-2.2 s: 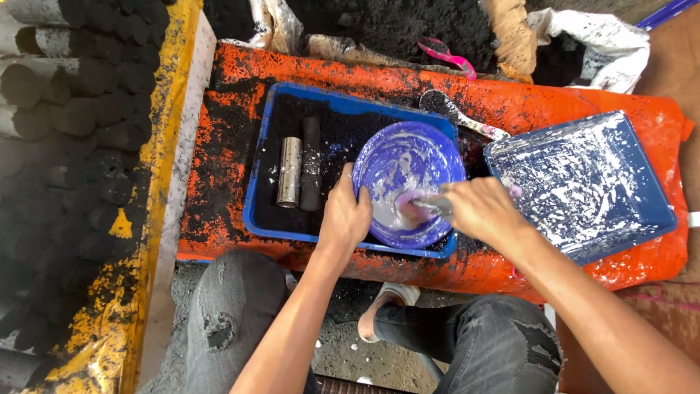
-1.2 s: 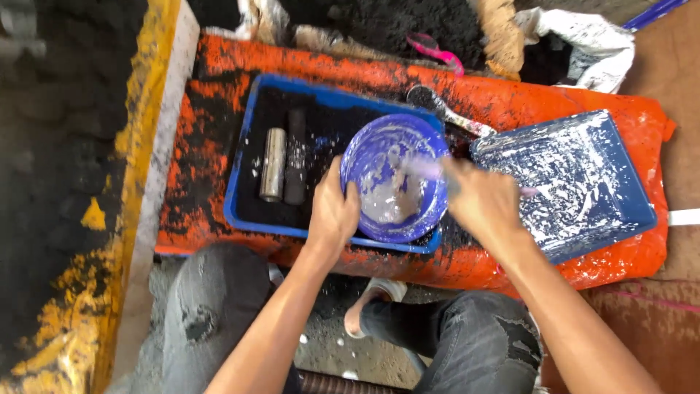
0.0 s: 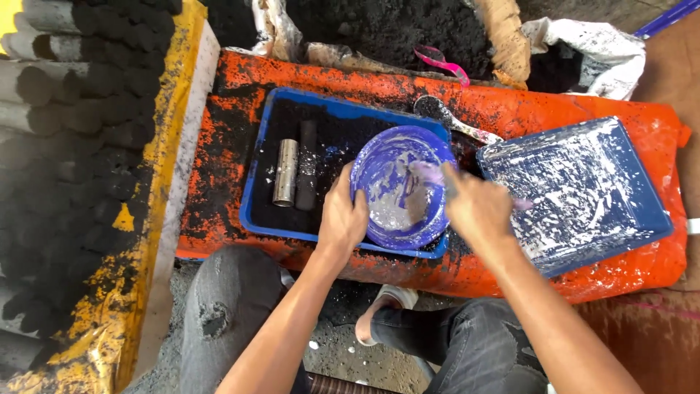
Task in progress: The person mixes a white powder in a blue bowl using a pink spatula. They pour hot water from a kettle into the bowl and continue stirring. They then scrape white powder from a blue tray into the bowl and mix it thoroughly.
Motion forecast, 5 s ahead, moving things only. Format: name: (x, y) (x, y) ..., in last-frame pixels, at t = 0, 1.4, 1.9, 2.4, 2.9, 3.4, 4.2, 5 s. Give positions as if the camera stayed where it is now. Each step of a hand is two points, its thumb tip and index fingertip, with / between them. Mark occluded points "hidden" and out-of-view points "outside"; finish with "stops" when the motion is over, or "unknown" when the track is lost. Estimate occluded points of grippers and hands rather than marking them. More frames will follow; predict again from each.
pink spatula: (443, 178) (421, 210) (412, 216) (414, 220) (429, 205) (409, 218) (418, 209) (447, 161)
right hand: (457, 197)/(439, 177) (434, 213)/(412, 196) (420, 220)/(401, 203) (418, 216)/(401, 212) (442, 228)/(438, 211) (411, 227)/(410, 223) (425, 226)/(432, 221) (456, 176)/(454, 170)

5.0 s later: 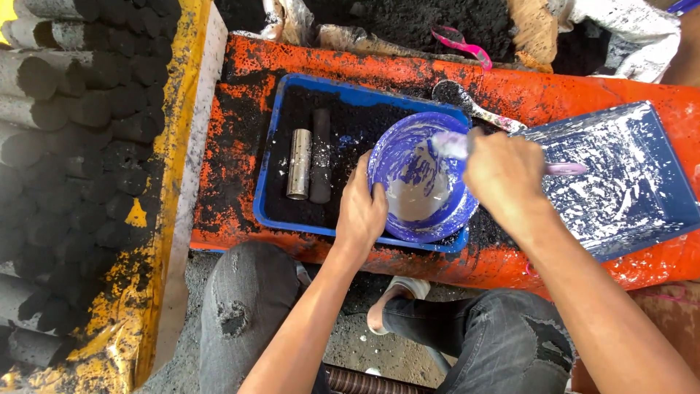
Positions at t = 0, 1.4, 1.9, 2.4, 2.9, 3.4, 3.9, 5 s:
round blue bowl: (423, 176) (427, 180) (430, 181) (428, 183) (430, 181) (440, 179) (447, 179) (450, 181)
pink spatula: (470, 150) (425, 220) (439, 182) (466, 177) (432, 223) (463, 212) stops
dark blue tray with white powder residue: (599, 182) (599, 182) (599, 182) (599, 182) (599, 182) (611, 183) (625, 179) (611, 179)
left hand: (376, 186)/(374, 150) (376, 186)/(374, 153) (377, 190)/(377, 155) (378, 191)/(380, 158) (380, 191)/(381, 157) (381, 179)/(384, 157) (389, 186)/(388, 156) (388, 188)/(390, 158)
right hand: (483, 167)/(480, 160) (429, 233)/(426, 225) (454, 208)/(444, 181) (461, 185)/(454, 166) (444, 226)/(437, 221) (580, 171)/(600, 158) (501, 163)/(521, 146) (520, 270)/(532, 236)

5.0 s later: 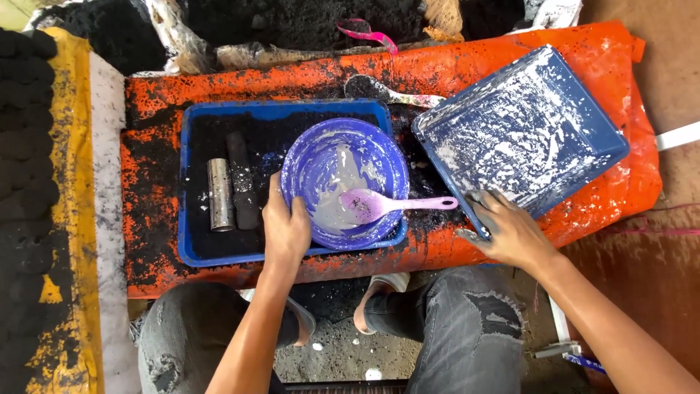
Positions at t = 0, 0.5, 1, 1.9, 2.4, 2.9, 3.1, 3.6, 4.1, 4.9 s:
dark blue tray with white powder residue: (521, 139) (519, 146) (519, 145) (513, 148) (513, 148) (541, 137) (623, 87) (405, 50) (307, 81) (304, 63)
left hand: (296, 203)/(294, 171) (296, 204)/(292, 171) (296, 204)/(294, 173) (288, 196)/(292, 176) (291, 195)/(277, 169) (306, 196)/(272, 153) (306, 191)/(274, 149) (238, 91)/(231, 65) (273, 126)/(250, 122) (258, 114)/(236, 137)
right hand: (462, 247)/(469, 210) (482, 256)/(489, 232) (480, 253)/(484, 227) (407, 142)/(409, 162) (463, 144)/(470, 123) (583, 188)/(603, 188) (665, 174)/outside (541, 65)/(553, 79) (442, 105)/(471, 107) (561, 75)/(508, 59)

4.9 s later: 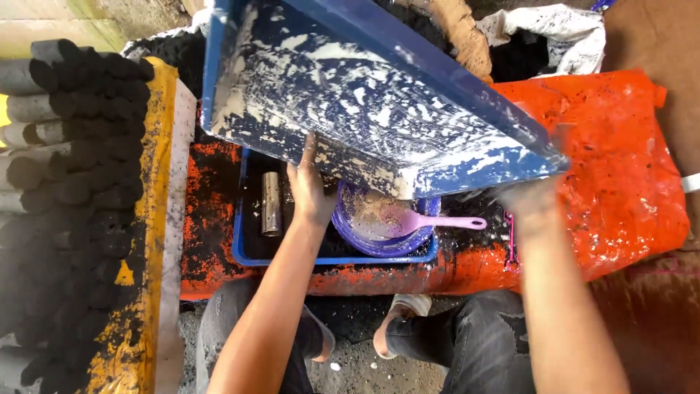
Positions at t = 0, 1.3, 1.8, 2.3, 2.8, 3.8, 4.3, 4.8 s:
dark blue tray with white powder residue: (366, 98) (310, 85) (324, 90) (304, 92) (314, 94) (314, 97) (324, 99) (311, 101)
left hand: (326, 138)/(298, 156) (279, 145)/(284, 163) (281, 148)/(285, 152) (268, 143)/(277, 161) (273, 142)/(272, 169) (273, 148)/(273, 173) (282, 146)/(278, 178) (276, 148)/(269, 178)
right hand: (593, 119)/(544, 104) (406, 193)/(402, 147) (408, 200)/(400, 155) (399, 199)/(388, 158) (404, 203)/(387, 164) (406, 199)/(398, 177) (378, 229)/(372, 170) (399, 223)/(383, 175)

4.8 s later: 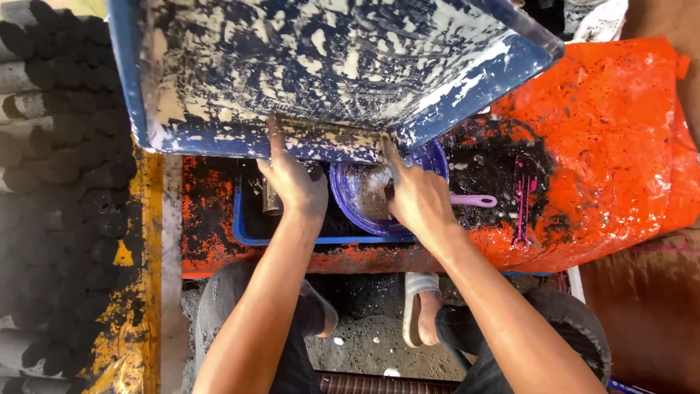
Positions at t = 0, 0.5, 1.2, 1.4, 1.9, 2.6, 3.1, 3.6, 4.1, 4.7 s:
dark blue tray with white powder residue: (312, 66) (298, 67) (305, 70) (305, 71) (310, 71) (345, 75) (340, 71) (329, 63) (317, 68) (334, 69)
left hand: (275, 118)/(268, 152) (269, 118)/(265, 159) (267, 116)/(260, 156) (272, 118)/(263, 156) (277, 117)/(267, 157) (300, 126)/(284, 159) (296, 118)/(278, 157) (298, 117)/(282, 148) (290, 113)/(277, 149) (291, 110)/(268, 143)
right hand: (405, 200)/(389, 149) (404, 177)/(397, 152) (411, 188)/(392, 153) (410, 190)/(394, 157) (412, 166)/(418, 120) (448, 135)/(477, 91) (417, 165)/(437, 117) (404, 187)/(412, 141) (396, 190)/(399, 137) (415, 209)/(410, 189)

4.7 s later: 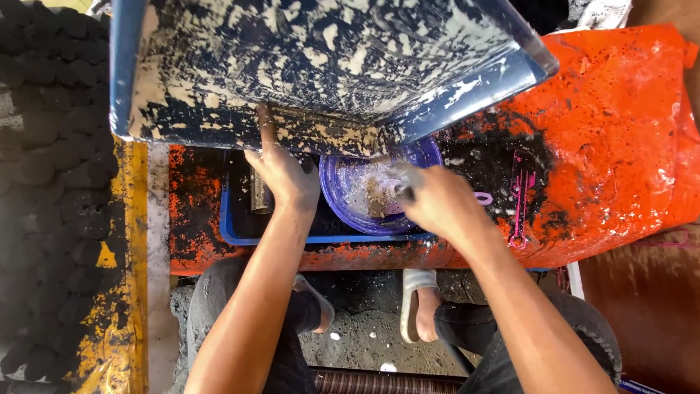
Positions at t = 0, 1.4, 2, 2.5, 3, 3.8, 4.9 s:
round blue bowl: (377, 184) (377, 184) (384, 170) (385, 158) (384, 156) (382, 157) (378, 166)
pink spatula: (481, 198) (481, 198) (442, 206) (424, 182) (435, 154) (420, 130) (393, 145)
dark blue tray with white powder residue: (312, 63) (662, 140) (636, 135) stops
left hand: (269, 108)/(251, 142) (346, 145)/(327, 123) (340, 165)/(326, 158) (339, 160)/(327, 141) (344, 161)/(336, 128) (333, 158)/(324, 131) (330, 163)/(327, 137)
right hand: (404, 209)/(399, 187) (645, 209)/(646, 214) (450, 201)/(467, 181) (433, 198)/(426, 186) (429, 179)/(433, 147) (426, 155)/(429, 128) (412, 170)/(407, 144)

